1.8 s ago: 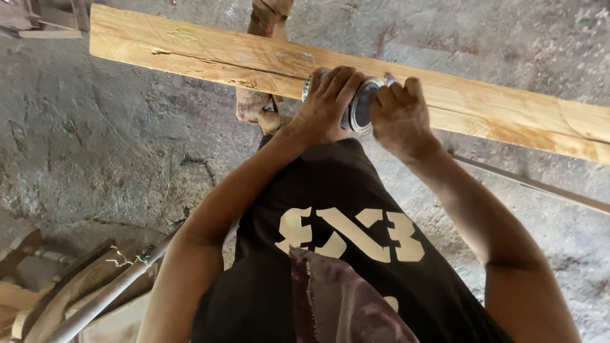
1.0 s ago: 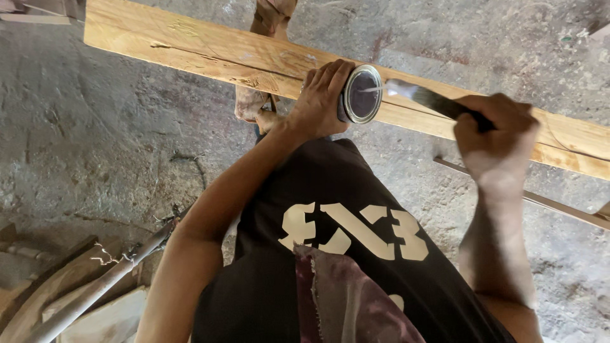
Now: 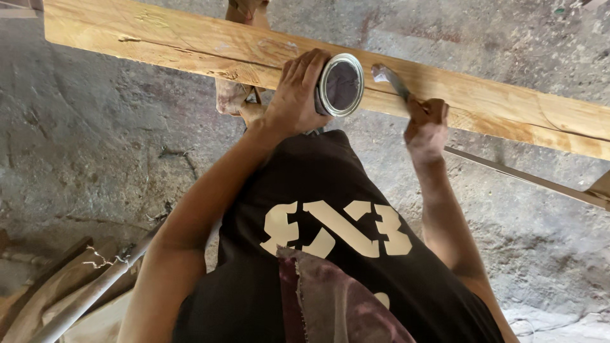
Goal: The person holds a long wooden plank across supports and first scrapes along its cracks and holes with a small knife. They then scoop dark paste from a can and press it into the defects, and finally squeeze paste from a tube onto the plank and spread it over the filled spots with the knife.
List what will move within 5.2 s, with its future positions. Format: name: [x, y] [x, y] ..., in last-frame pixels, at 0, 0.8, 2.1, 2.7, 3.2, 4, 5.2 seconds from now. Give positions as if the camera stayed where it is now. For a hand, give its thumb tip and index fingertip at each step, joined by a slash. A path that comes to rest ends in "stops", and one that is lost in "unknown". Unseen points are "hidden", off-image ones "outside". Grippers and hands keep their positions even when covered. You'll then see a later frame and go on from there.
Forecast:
small black-handled knife: [405, 93] hidden [415, 84] [419, 91] [429, 85] [451, 73] [418, 87]
left hand: [332, 112]/[326, 53] [336, 111]/[347, 53] [336, 114]/[330, 47] [330, 114]/[332, 52] [333, 112]/[341, 51] [334, 108]/[337, 44] [327, 118]/[320, 46]
right hand: [416, 106]/[411, 98] [365, 89]/[364, 89] [430, 95]/[424, 86] [440, 97]/[423, 97] [359, 91]/[363, 91] [504, 87]/[486, 82] [428, 97]/[423, 85]

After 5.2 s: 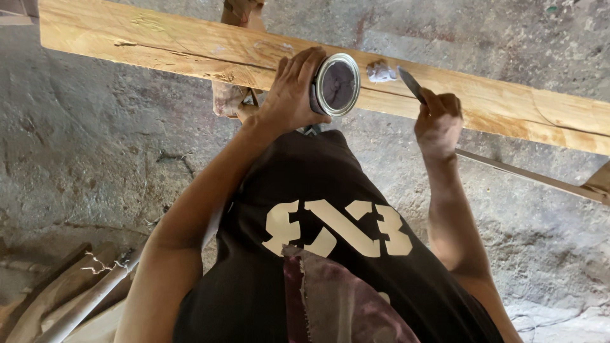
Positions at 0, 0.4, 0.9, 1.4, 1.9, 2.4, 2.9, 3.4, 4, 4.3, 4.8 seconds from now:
large metal can of paste: [331, 85] [328, 89] [330, 87] [324, 82] [335, 82] [343, 83] [342, 84] [324, 90] [95, 168] outside outside
small black-handled knife: [417, 90] [436, 104] [362, 82] [382, 81] [448, 86] [413, 90] [417, 89] [346, 105] [226, 138] [211, 146] [52, 129]
left hand: [328, 122]/[321, 52] [330, 121]/[322, 56] [342, 114]/[340, 54] [343, 111]/[334, 48] [338, 112]/[338, 49] [336, 114]/[330, 51] [332, 117]/[325, 54] [324, 119]/[311, 59] [205, 156]/[141, 117] [111, 182]/[33, 158] [13, 174]/outside
right hand: [426, 99]/[422, 88] [443, 116]/[435, 99] [388, 82]/[376, 77] [408, 86]/[404, 78] [472, 106]/[469, 91] [423, 97]/[419, 88] [433, 97]/[420, 85] [369, 114]/[347, 106] [240, 144]/[246, 138] [219, 151]/[221, 145] [72, 123]/[50, 128]

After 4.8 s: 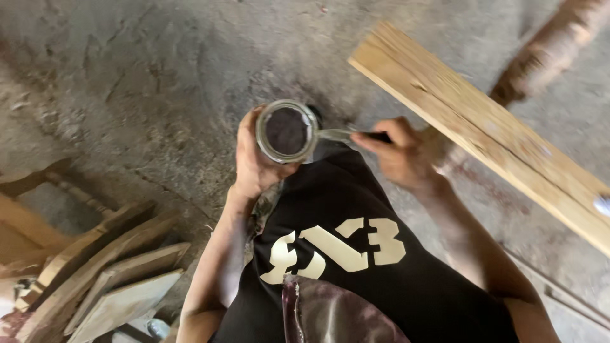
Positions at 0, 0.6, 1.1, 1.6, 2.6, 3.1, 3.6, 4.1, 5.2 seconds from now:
large metal can of paste: [287, 131] outside outside outside outside stops
small black-handled knife: [353, 136] outside outside outside [307, 99] [336, 231] [380, 290] [488, 296] [536, 298]
small green and yellow can: hidden hidden outside outside outside [374, 149] [435, 191] [518, 233] [555, 230]
small dark round can lid: hidden hidden outside outside outside [377, 141] [439, 188] [521, 229] [549, 222]
left hand: [300, 158]/[256, 108] outside outside outside outside [358, 150]/[415, 140] [425, 199]/[481, 199] [501, 237]/[574, 243] [533, 234]/[606, 225]
right hand: [372, 139]/[358, 137] outside outside outside [295, 109]/[302, 112] [320, 235]/[327, 237] [365, 290]/[370, 292] [472, 300]/[478, 300] [520, 303]/[526, 300]

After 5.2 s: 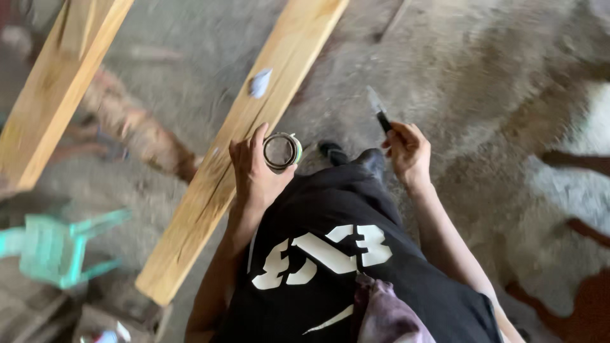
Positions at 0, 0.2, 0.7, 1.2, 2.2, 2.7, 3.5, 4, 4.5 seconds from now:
small black-handled knife: [381, 116] [338, 92] [303, 89] [302, 59] [319, 77] [297, 75] [274, 76] [239, 126] [257, 99]
small green and yellow can: [284, 151] [240, 169] [216, 175] [246, 130] [246, 129] [246, 129] [240, 128] stops
small dark round can lid: [279, 151] [236, 168] [210, 177] [242, 129] [240, 129] [242, 129] [221, 137] [214, 161] [215, 157]
left hand: [292, 167]/[262, 126] [256, 180]/[219, 148] [234, 186]/[188, 162] [259, 140]/[224, 111] [255, 142]/[225, 125] [251, 140]/[228, 124] [239, 136]/[218, 129] [238, 157]/[209, 156] [239, 154]/[206, 152]
right hand: [388, 135]/[385, 126] [351, 107]/[347, 97] [314, 106]/[302, 90] [309, 68]/[314, 75] [339, 85]/[328, 74] [316, 79]/[304, 73] [284, 65]/[277, 71] [248, 121]/[249, 119] [269, 78]/[269, 82]

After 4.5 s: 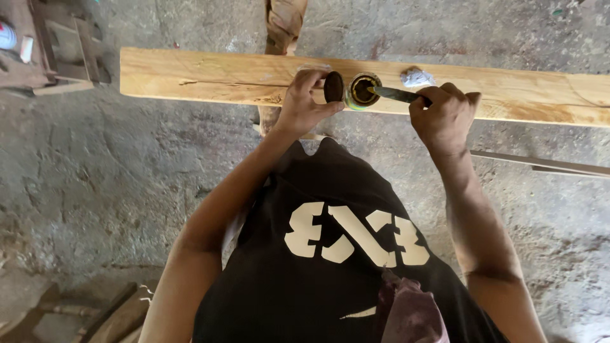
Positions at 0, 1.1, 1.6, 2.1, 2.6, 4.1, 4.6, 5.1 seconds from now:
small black-handled knife: [399, 95] [420, 105] [426, 106] [421, 104] [417, 103] [429, 105] [425, 108] [431, 107]
small dark round can lid: [334, 88] [356, 92] [357, 94] [359, 93] [357, 92] [361, 94] stops
left hand: [340, 105]/[328, 71] [352, 109]/[349, 76] [355, 109]/[353, 78] [356, 109]/[356, 79] [356, 110]/[352, 76] [359, 110]/[358, 82] [360, 112]/[357, 84] [362, 111]/[362, 82]
right hand: [427, 99]/[423, 101] [427, 116]/[421, 108] [429, 118]/[426, 107] [430, 118]/[425, 108] [425, 114]/[421, 106] [428, 118]/[427, 107] [431, 121]/[426, 111] [442, 116]/[435, 106]

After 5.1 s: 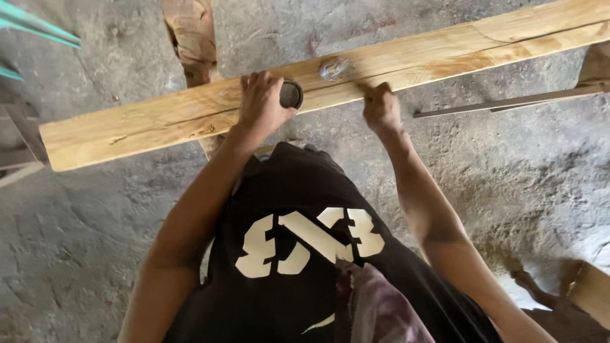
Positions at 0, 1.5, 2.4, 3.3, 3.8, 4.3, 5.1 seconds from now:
small black-handled knife: [360, 85] [363, 80] [357, 71] [353, 86] [347, 93] [350, 92] [342, 83]
right hand: [373, 91]/[364, 83] [371, 87]/[365, 83] [365, 63]/[374, 66] [362, 104]/[358, 105] [356, 104]/[352, 98] [370, 102]/[360, 94] [363, 85]/[352, 80]

